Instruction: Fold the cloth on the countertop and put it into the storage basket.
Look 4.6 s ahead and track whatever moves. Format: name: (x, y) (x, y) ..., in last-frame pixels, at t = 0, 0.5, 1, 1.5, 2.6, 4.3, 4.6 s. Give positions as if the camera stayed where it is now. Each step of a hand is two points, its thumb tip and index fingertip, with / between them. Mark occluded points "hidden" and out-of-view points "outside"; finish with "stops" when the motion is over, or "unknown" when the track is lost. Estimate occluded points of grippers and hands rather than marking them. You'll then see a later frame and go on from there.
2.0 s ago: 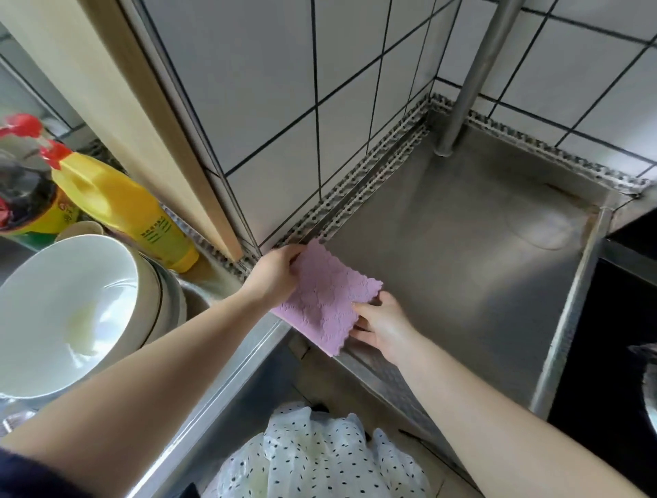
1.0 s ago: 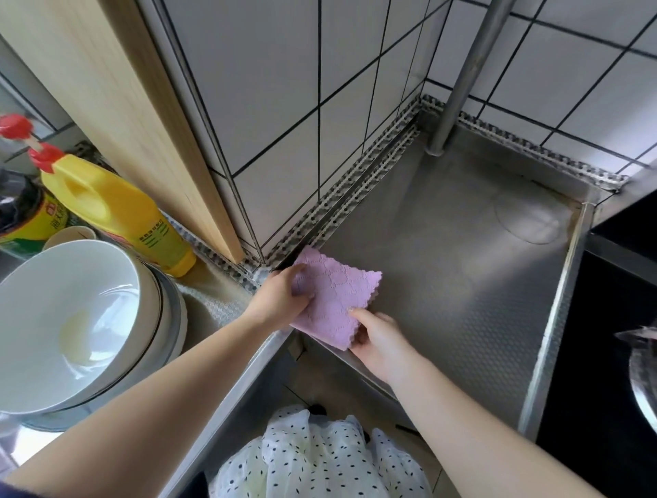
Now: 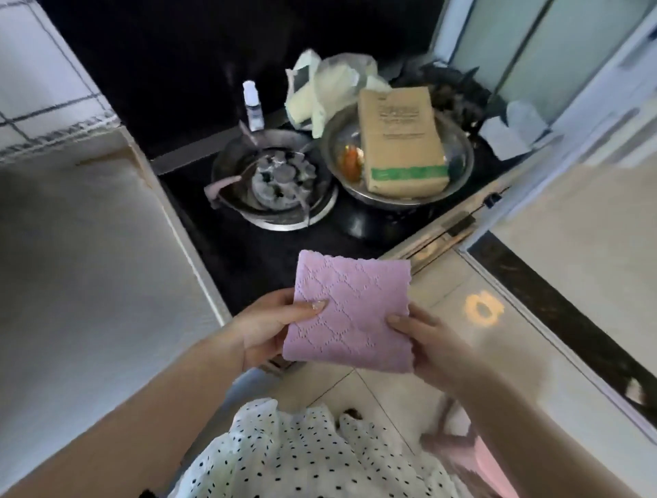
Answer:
folded lilac cloth: (351, 311) (550, 339) outside outside outside hidden hidden
left hand: (328, 307)/(331, 303) (565, 317)/(561, 312) outside outside outside unknown
right hand: (382, 326)/(369, 305) (607, 366)/(605, 347) outside outside outside unknown

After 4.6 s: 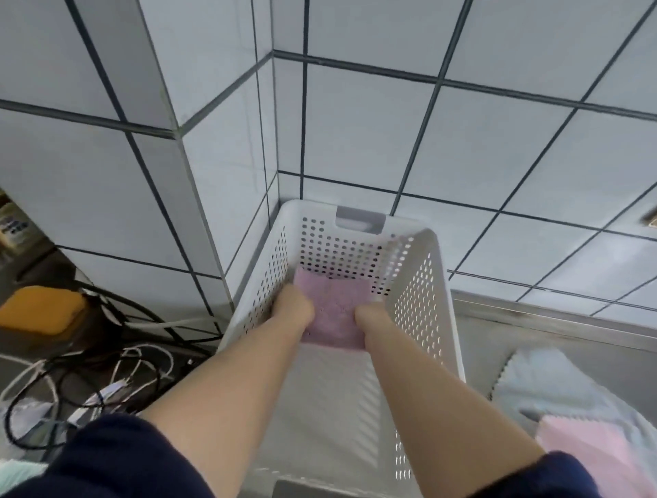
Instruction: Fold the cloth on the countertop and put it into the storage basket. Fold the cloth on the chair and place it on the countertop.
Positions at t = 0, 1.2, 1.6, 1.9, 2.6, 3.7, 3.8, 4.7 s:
folded lilac cloth: (335, 308) (334, 317) (277, 357) (277, 357) (277, 357) hidden hidden hidden
left hand: (296, 302)/(294, 299) (322, 294)/(324, 290) (344, 278)/(354, 264) (372, 387)/(397, 364) unknown
right hand: (366, 309)/(367, 309) (349, 300)/(350, 291) (388, 301)/(390, 277) (443, 409)/(463, 374) unknown

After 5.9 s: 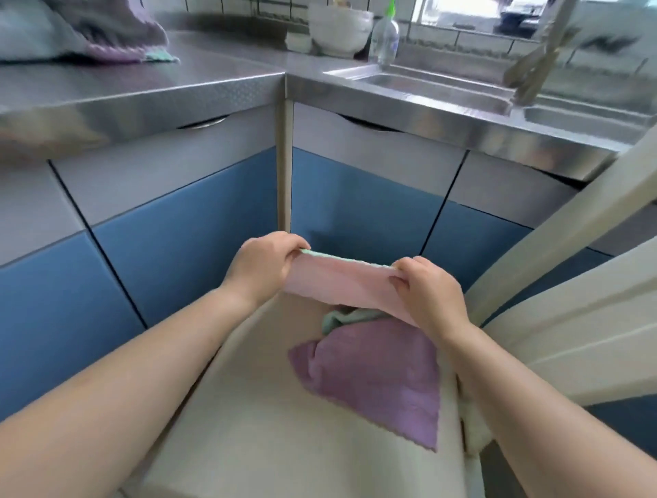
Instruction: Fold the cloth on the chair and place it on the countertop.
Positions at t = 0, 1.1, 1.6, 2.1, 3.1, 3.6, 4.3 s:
pink and green two-sided cloth: (349, 284) (305, 394) (315, 423) (317, 406) (315, 406) (301, 418) (286, 437)
left hand: (293, 248)/(307, 249) outside (214, 435)/(216, 415) (239, 369)/(230, 356) (287, 435)/(285, 395) outside/(289, 497) outside/(243, 471)
right hand: (399, 272)/(394, 273) outside (383, 447)/(388, 441) (372, 389)/(379, 380) (350, 443)/(356, 415) (337, 429)/(345, 391) (320, 473)/(296, 449)

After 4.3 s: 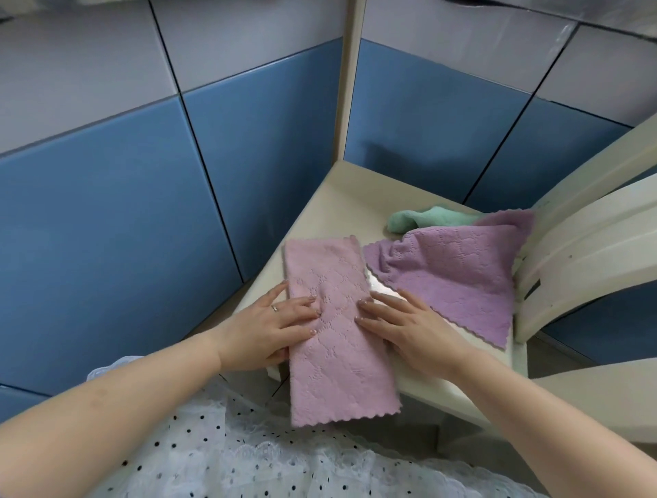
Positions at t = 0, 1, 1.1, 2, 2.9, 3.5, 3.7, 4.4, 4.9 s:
pink and green two-sided cloth: (337, 329) (338, 280) (335, 283) (334, 280) (328, 291) (101, 50) outside outside hidden
left hand: (297, 348)/(313, 329) (305, 278)/(281, 240) (305, 278)/(284, 240) (324, 278)/(322, 248) (294, 283)/(294, 253) (52, 90)/(62, 50) outside outside outside
right hand: (380, 336)/(358, 319) (369, 285)/(371, 307) (367, 281)/(375, 305) (340, 290)/(343, 259) (363, 291)/(368, 275) (222, 45)/(191, 32) outside outside outside

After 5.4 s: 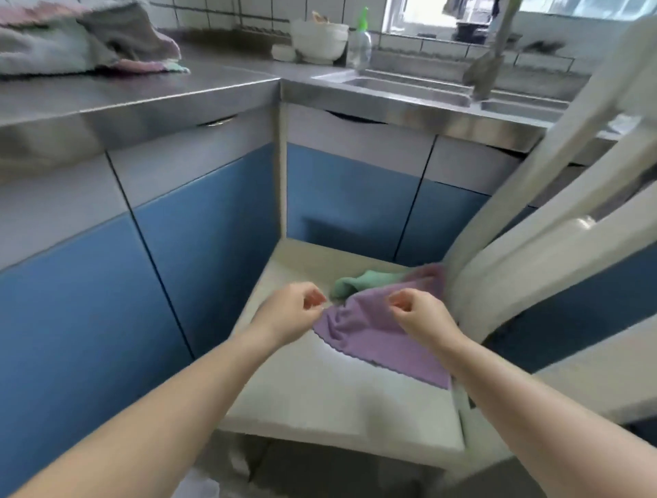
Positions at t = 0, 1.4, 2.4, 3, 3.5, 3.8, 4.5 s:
purple and grey two-sided cloth: (382, 334) (401, 233) (308, 382) (309, 393) (307, 381) (315, 382) (315, 380)
left hand: (324, 308)/(324, 306) (328, 153)/(339, 154) (250, 399)/(254, 400) (252, 352)/(249, 339) (256, 335)/(251, 325) (286, 352)/(287, 329) (305, 381)/(295, 347)
right hand: (390, 307)/(385, 301) (460, 165)/(435, 161) (381, 404)/(389, 415) (374, 356)/(377, 363) (370, 350)/(374, 355) (355, 355)/(356, 342) (338, 390)/(346, 370)

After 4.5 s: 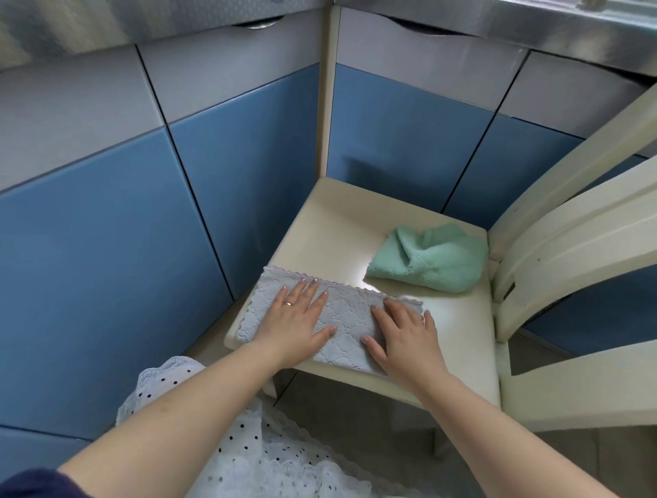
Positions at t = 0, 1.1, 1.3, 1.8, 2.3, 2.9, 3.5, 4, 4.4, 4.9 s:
purple and grey two-sided cloth: (344, 323) (323, 355) (323, 356) (330, 295) (327, 302) (326, 299) (326, 302) (297, 313) (169, 193) outside
left hand: (333, 323)/(324, 289) (259, 372)/(300, 341) (271, 371)/(302, 345) (290, 306)/(288, 305) (287, 300)/(285, 286) (313, 302)/(313, 274) (299, 307)/(291, 279) (258, 314)/(264, 284) (92, 196)/(82, 148) unknown
right hand: (367, 336)/(376, 317) (382, 412)/(346, 360) (358, 396)/(340, 361) (362, 299)/(366, 319) (358, 299)/(363, 301) (333, 310)/(343, 281) (344, 312)/(356, 293) (332, 309)/(326, 291) (217, 169)/(203, 156) outside

